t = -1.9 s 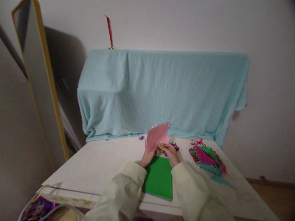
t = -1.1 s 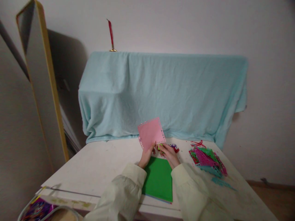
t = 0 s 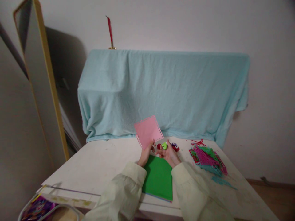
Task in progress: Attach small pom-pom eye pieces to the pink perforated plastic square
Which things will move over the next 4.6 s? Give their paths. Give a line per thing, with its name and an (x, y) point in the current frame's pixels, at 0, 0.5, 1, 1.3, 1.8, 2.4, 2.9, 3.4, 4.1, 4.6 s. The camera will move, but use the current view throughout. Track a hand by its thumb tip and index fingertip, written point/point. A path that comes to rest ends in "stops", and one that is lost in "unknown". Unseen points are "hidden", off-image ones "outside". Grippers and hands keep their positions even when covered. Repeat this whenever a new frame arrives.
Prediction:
pink perforated square sheet: (149, 131) (149, 131) (152, 133) (156, 134) (156, 134) (158, 136) (160, 137) (160, 137) (147, 132) (151, 132)
small lime green craft punch: (164, 145) (165, 144) (167, 148) (169, 148) (171, 147) (174, 149) (177, 145) (178, 145) (175, 146) (168, 148)
left hand: (152, 141)/(156, 146) (152, 141)/(156, 146) (155, 143)/(157, 151) (158, 144)/(159, 152) (158, 144)/(159, 152) (159, 145)/(161, 153) (160, 146)/(162, 155) (160, 145)/(161, 154) (153, 140)/(156, 147) (158, 143)/(160, 149)
right hand: (168, 140)/(161, 149) (167, 140)/(164, 143) (161, 147)/(161, 145) (162, 145)/(162, 147) (164, 144)/(165, 146) (171, 140)/(170, 141) (170, 141)/(171, 141) (171, 141)/(172, 141) (174, 140)/(173, 142) (162, 145)/(162, 144)

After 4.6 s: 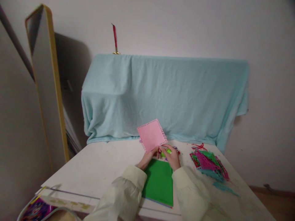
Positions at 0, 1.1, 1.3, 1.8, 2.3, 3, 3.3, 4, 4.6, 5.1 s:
pink perforated square sheet: (152, 135) (162, 140) (163, 142) (153, 136) stops
small lime green craft punch: (169, 151) (175, 149) (183, 151) (182, 149) (180, 151) (178, 151) (178, 150) (178, 151) (177, 151) hidden
left hand: (158, 146)/(161, 152) (159, 148)/(161, 149) (160, 149)/(162, 152) (154, 144)/(156, 147) (155, 144)/(157, 146) (155, 143)/(155, 143) stops
right hand: (162, 148)/(162, 147) (170, 145)/(169, 149) (189, 142)/(179, 145) (179, 146)/(183, 149) (178, 148)/(178, 149) (178, 148)/(176, 148) (178, 149)/(176, 149) (179, 152)/(175, 149) (179, 152)/(174, 149) (177, 149)/(174, 143)

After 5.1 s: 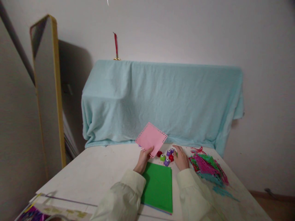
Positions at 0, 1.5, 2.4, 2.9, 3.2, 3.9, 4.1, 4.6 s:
small purple craft punch: (172, 151) (174, 150) (174, 150) (174, 146) (176, 148) (176, 149) (176, 150) (177, 148)
right hand: (176, 152)/(173, 146) (173, 152)/(174, 150) (173, 152)/(171, 154) (174, 151)/(172, 149) (174, 149)/(176, 148) (171, 148)/(175, 147) (171, 148)/(175, 148) (174, 147)/(175, 148)

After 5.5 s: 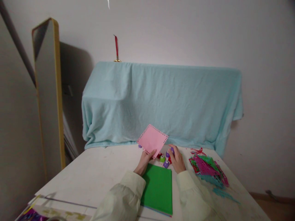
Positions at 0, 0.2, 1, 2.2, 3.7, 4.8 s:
small purple craft punch: (172, 150) (171, 150) (160, 155) (165, 150) (168, 152) (168, 152)
left hand: (156, 150)/(157, 151) (156, 150)/(156, 148) (154, 149)/(152, 145) (155, 150)/(154, 151) (158, 153)/(155, 147) (160, 153)/(158, 149)
right hand: (171, 151)/(169, 146) (169, 151)/(170, 145) (157, 157)/(159, 154) (163, 152)/(164, 149) stops

